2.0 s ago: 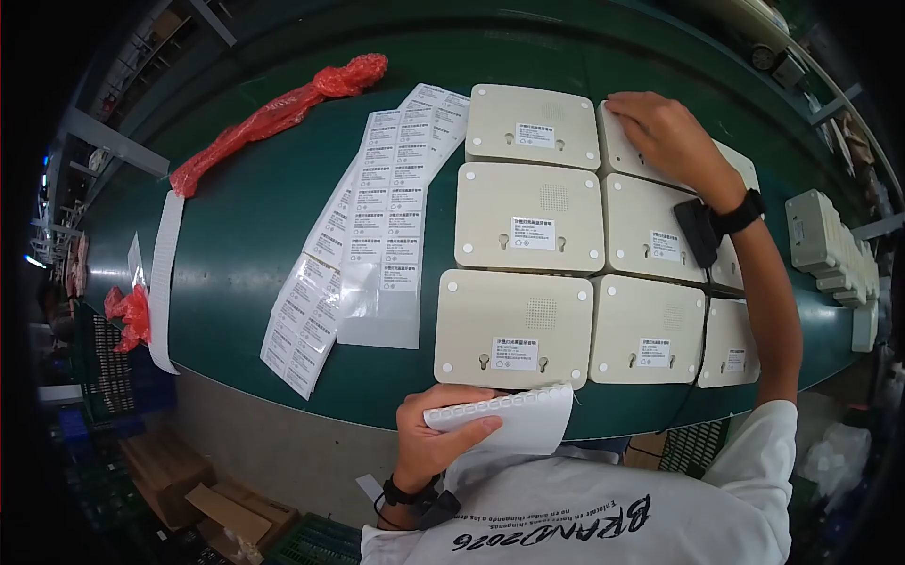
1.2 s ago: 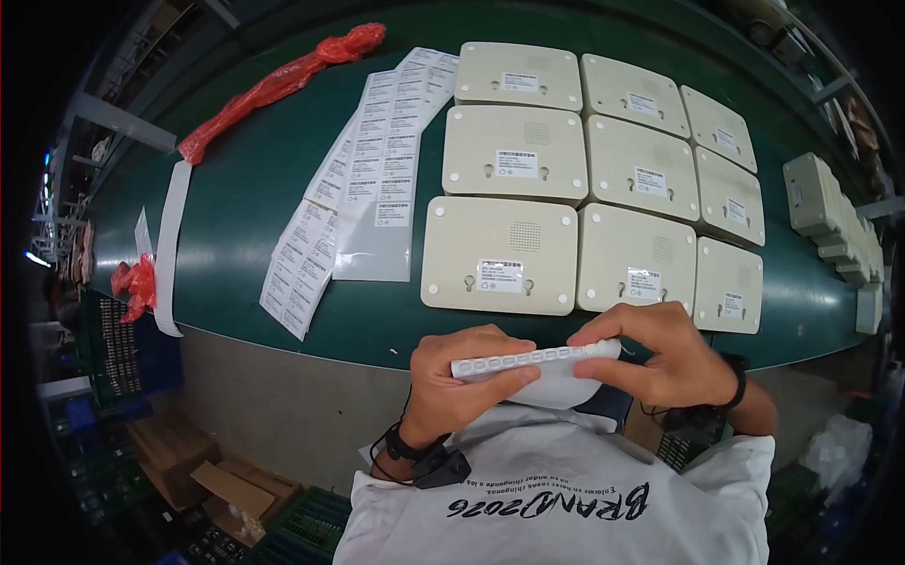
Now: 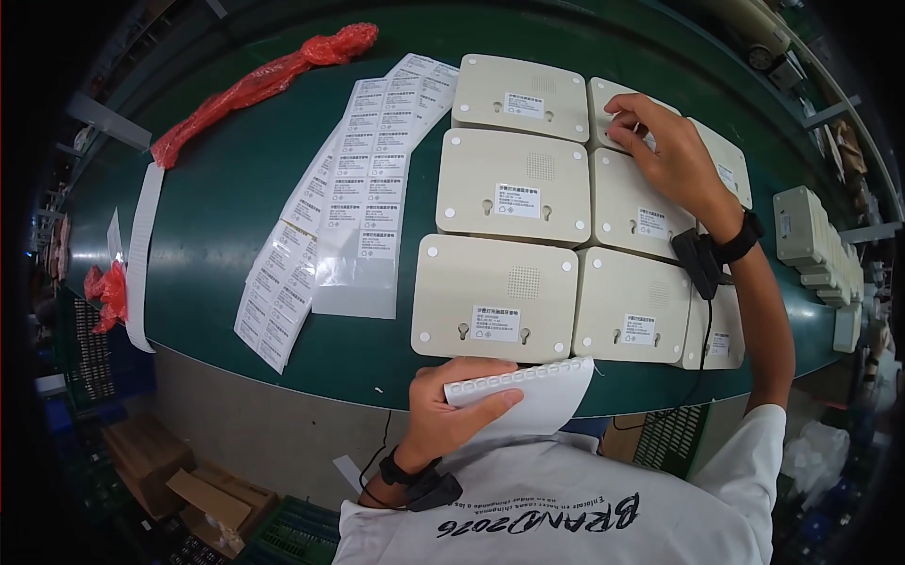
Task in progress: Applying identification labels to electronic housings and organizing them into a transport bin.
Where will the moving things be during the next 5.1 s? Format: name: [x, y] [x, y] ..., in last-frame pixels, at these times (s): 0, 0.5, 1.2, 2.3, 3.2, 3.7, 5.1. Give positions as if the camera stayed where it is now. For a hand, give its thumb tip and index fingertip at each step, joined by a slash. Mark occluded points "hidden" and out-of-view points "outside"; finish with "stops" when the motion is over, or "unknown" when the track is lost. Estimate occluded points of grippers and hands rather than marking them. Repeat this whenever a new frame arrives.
white sheet of adhesive pads: [529, 395] [532, 397] [532, 396] [528, 397] [564, 416] [533, 398] [581, 413]
left hand: [515, 398]/[506, 371] [517, 399]/[512, 369] [519, 399]/[514, 371] [510, 396]/[502, 369] [544, 411]/[542, 386] [516, 395]/[508, 371] [562, 410]/[558, 380]
right hand: [617, 133]/[611, 113] [626, 152]/[608, 130] [649, 154]/[627, 119] [703, 192]/[688, 164] [623, 412]/[617, 381] [710, 154]/[705, 141] [671, 288]/[650, 254]

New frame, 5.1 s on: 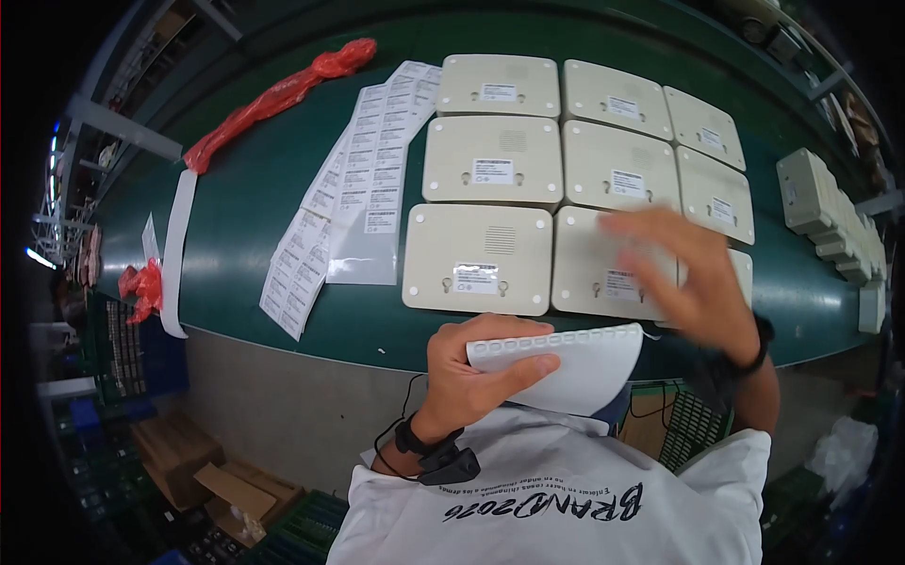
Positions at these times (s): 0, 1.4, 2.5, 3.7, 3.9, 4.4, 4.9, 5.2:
white sheet of adhesive pads: [566, 366] [610, 403] [608, 359] [601, 377] [601, 377] [603, 380] [597, 373] [597, 365]
left hand: [547, 362]/[541, 332] [583, 396]/[589, 374] [564, 370]/[579, 346] [565, 374]/[577, 350] [564, 376]/[575, 352] [563, 380]/[576, 356] [550, 372]/[563, 349] [543, 359]/[551, 332]
right hand: [646, 237]/[622, 207] [626, 394]/[629, 375] [609, 391]/[598, 374] [703, 153]/[695, 140] [695, 118]/[688, 104] [680, 95]/[676, 86] [685, 104]/[677, 94] [698, 112]/[684, 99]

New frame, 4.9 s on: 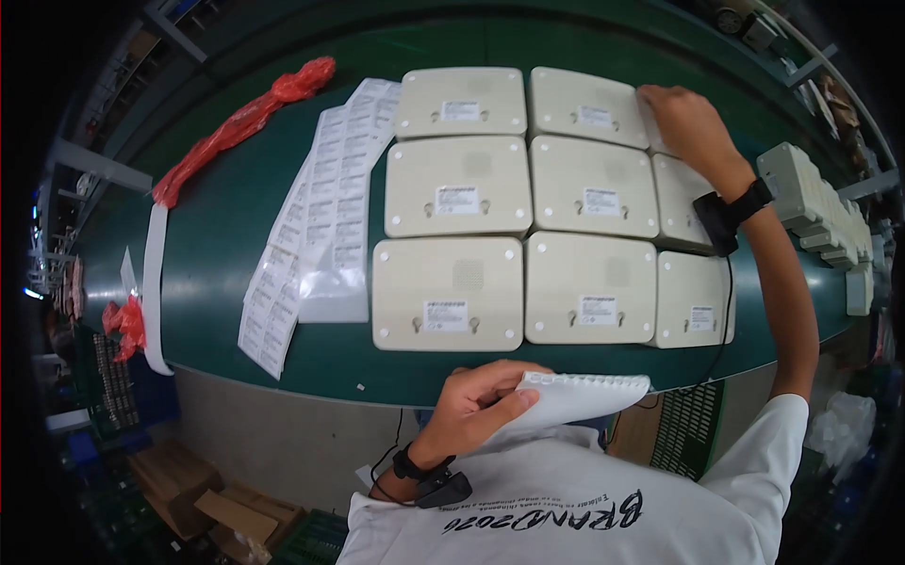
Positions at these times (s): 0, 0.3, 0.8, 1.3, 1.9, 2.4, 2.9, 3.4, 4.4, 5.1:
white sheet of adhesive pads: [577, 397] [575, 393] [558, 398] [543, 388] [539, 393] [538, 393] [542, 395] [541, 394] [255, 262] [255, 262]
cream speaker housing: [660, 130] [660, 130] [660, 130] [660, 130] [660, 130] [660, 130] [660, 130] [660, 130] [677, 131] [781, 182]
left hand: [528, 400]/[540, 375] [518, 394]/[525, 365] [542, 382]/[540, 359] [498, 371]/[496, 353] [495, 374]/[494, 354] [497, 374]/[496, 351] [499, 376]/[499, 353] [500, 375]/[499, 353] [346, 283]/[322, 233] [561, 189]/[572, 123]
right hand: [658, 103]/[650, 93] [672, 112]/[657, 99] [596, 364]/[590, 356] [732, 158]/[729, 149] [724, 163]/[724, 151] [730, 158]/[728, 146] [709, 118]/[707, 119] [715, 137]/[707, 118] [707, 130]/[698, 119] [757, 186]/[785, 171]

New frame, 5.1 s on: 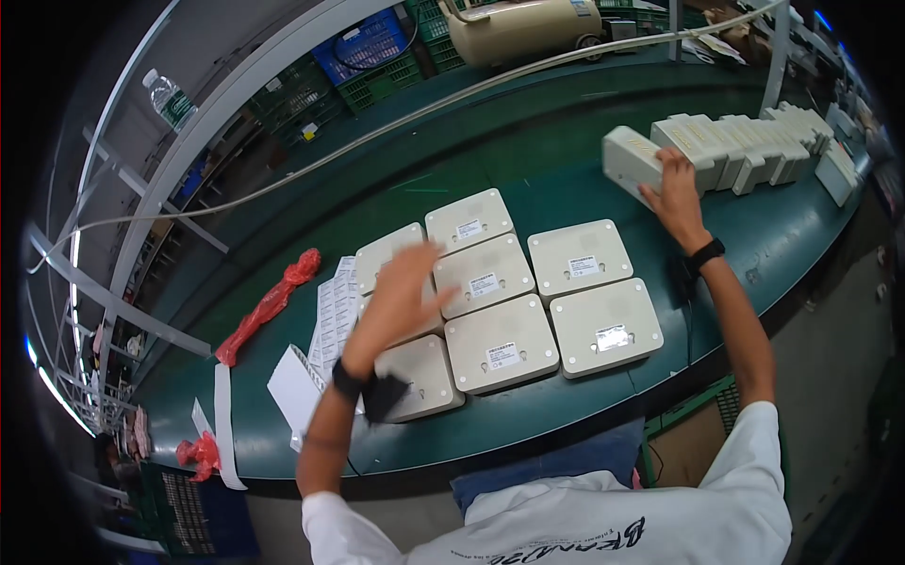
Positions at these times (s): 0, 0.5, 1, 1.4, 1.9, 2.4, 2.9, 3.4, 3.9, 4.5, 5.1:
cream speaker housing: [636, 167] [661, 159] stops
cream speaker housing: [468, 222] [521, 207] [621, 164] [634, 164] stops
cream speaker housing: [580, 257] [580, 257] [583, 259] [582, 245] [599, 158] stops
cream speaker housing: [607, 325] [607, 325] [607, 325] [607, 325] [614, 335] [564, 206] [571, 169] stops
cream speaker housing: [485, 274] [485, 274] [485, 274] [485, 274] [485, 274] [485, 278] [504, 266] [540, 184] stops
cream speaker housing: [501, 343] [501, 343] [501, 343] [501, 343] [501, 343] [501, 343] [501, 343] [522, 353] [501, 197] [506, 207] [506, 207]
cream speaker housing: [385, 254] [385, 254] [385, 254] [385, 254] [385, 254] [385, 254] [385, 254] [385, 254] [401, 260] [435, 270] [436, 258]
left hand: [455, 294]/[443, 249] [504, 226]/[502, 183] [553, 280]/[540, 237] [559, 273]/[545, 220] [584, 373]/[608, 313] [499, 287]/[487, 225] [489, 325]/[482, 259] [501, 377]/[515, 311] [398, 273]/[384, 247] [415, 357]/[400, 285] [410, 352]/[390, 296]
right hand: [643, 183]/[653, 150] [583, 196]/[586, 160] [620, 186]/[633, 150] [591, 243]/[592, 206] [613, 218]/[619, 182] [576, 232]/[585, 189] [522, 267]/[523, 229] [524, 277]/[521, 227] [471, 238]/[472, 200] [451, 290]/[461, 249] [453, 351]/[454, 316]

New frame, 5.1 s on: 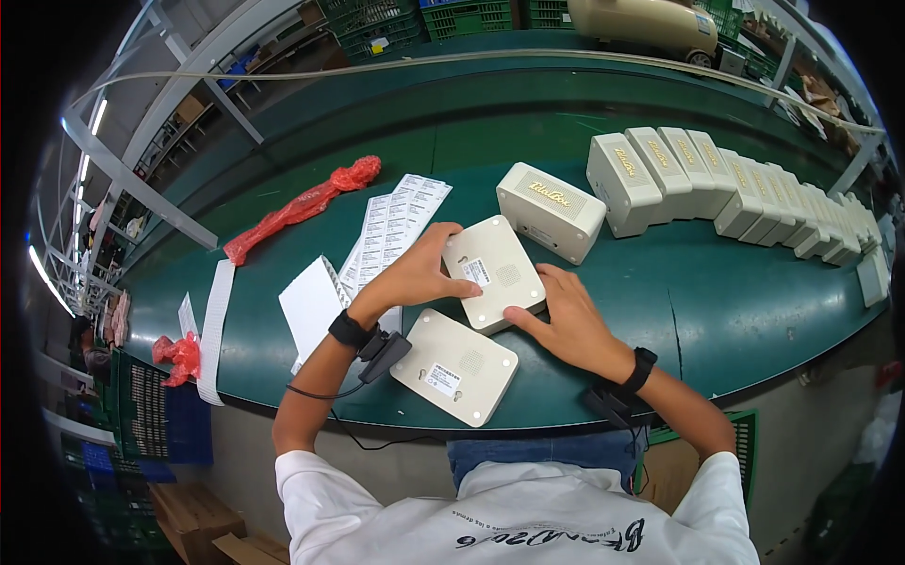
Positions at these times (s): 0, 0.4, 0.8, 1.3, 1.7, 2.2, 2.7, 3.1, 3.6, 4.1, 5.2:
cream speaker housing: [552, 210] [552, 210] [546, 198] [584, 287] [590, 277] [782, 296] [844, 300] [868, 287] hidden hidden hidden
cream speaker housing: [492, 273] [489, 257] [496, 250] [517, 312] [559, 323] [785, 313] [843, 299] [862, 286] hidden hidden hidden
cream speaker housing: [454, 366] [454, 366] [471, 378] [483, 360] [515, 335] [737, 309] [818, 297] [847, 284] hidden hidden hidden
brown cardboard sheet: [672, 472] [672, 472] [672, 472] [672, 472] [672, 472] [672, 472] [672, 472] [672, 472] [672, 472] [639, 478] outside
left hand: [476, 297]/[463, 229] [451, 318]/[417, 240] [454, 403]/[461, 322] [471, 386]/[456, 338] [491, 352]/[492, 274] [702, 311]/[741, 258] [801, 297]/[825, 265] [798, 327]/[806, 308] [810, 311]/[813, 296] [806, 326]/[813, 312] [802, 291]/[807, 280]
right hand: [525, 309]/[536, 273] [535, 302]/[524, 247] [550, 271]/[549, 211] [596, 343]/[595, 287] [595, 312]/[599, 263] [760, 328]/[787, 298] [823, 306]/[843, 303] [857, 289]/[865, 287] [693, 486]/[691, 486] [620, 430]/[622, 425] outside

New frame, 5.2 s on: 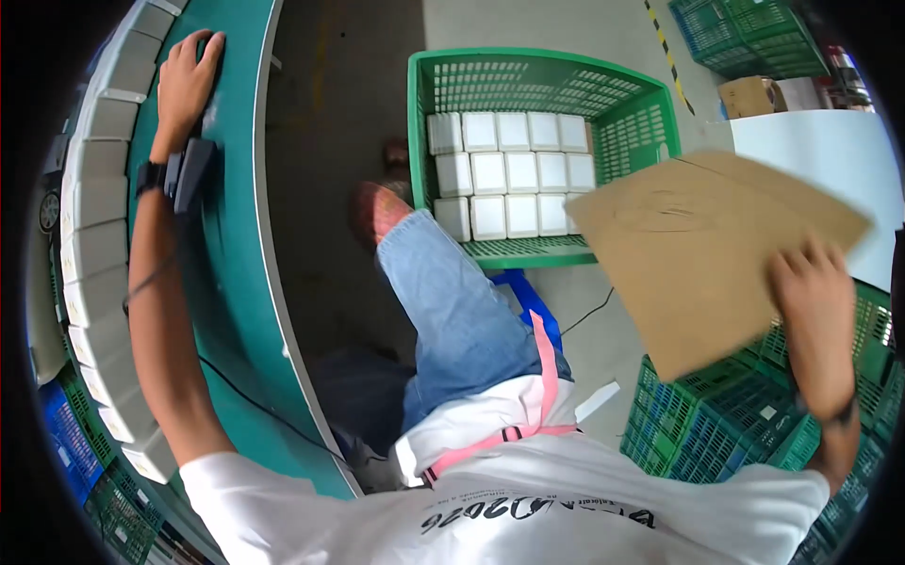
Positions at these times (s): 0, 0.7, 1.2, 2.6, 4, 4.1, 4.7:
brown cardboard sheet: [711, 254] [528, 273] [516, 278] hidden hidden hidden hidden
cream speaker housing: hidden hidden hidden hidden [474, 237] [442, 289] [220, 510]
left hand: [212, 45]/[206, 31] [230, 28]/[223, 29] [213, 42]/[198, 50] [169, 83]/[171, 60] [383, 285]/[328, 214] [410, 382]/[347, 278] [225, 550]/[222, 531]
right hand: [779, 275]/[775, 270] [550, 291]/[549, 289] [553, 278]/[546, 257] [540, 244]/[538, 236] [496, 270]/[518, 259] [474, 312]/[494, 323] [568, 177]/[571, 182]

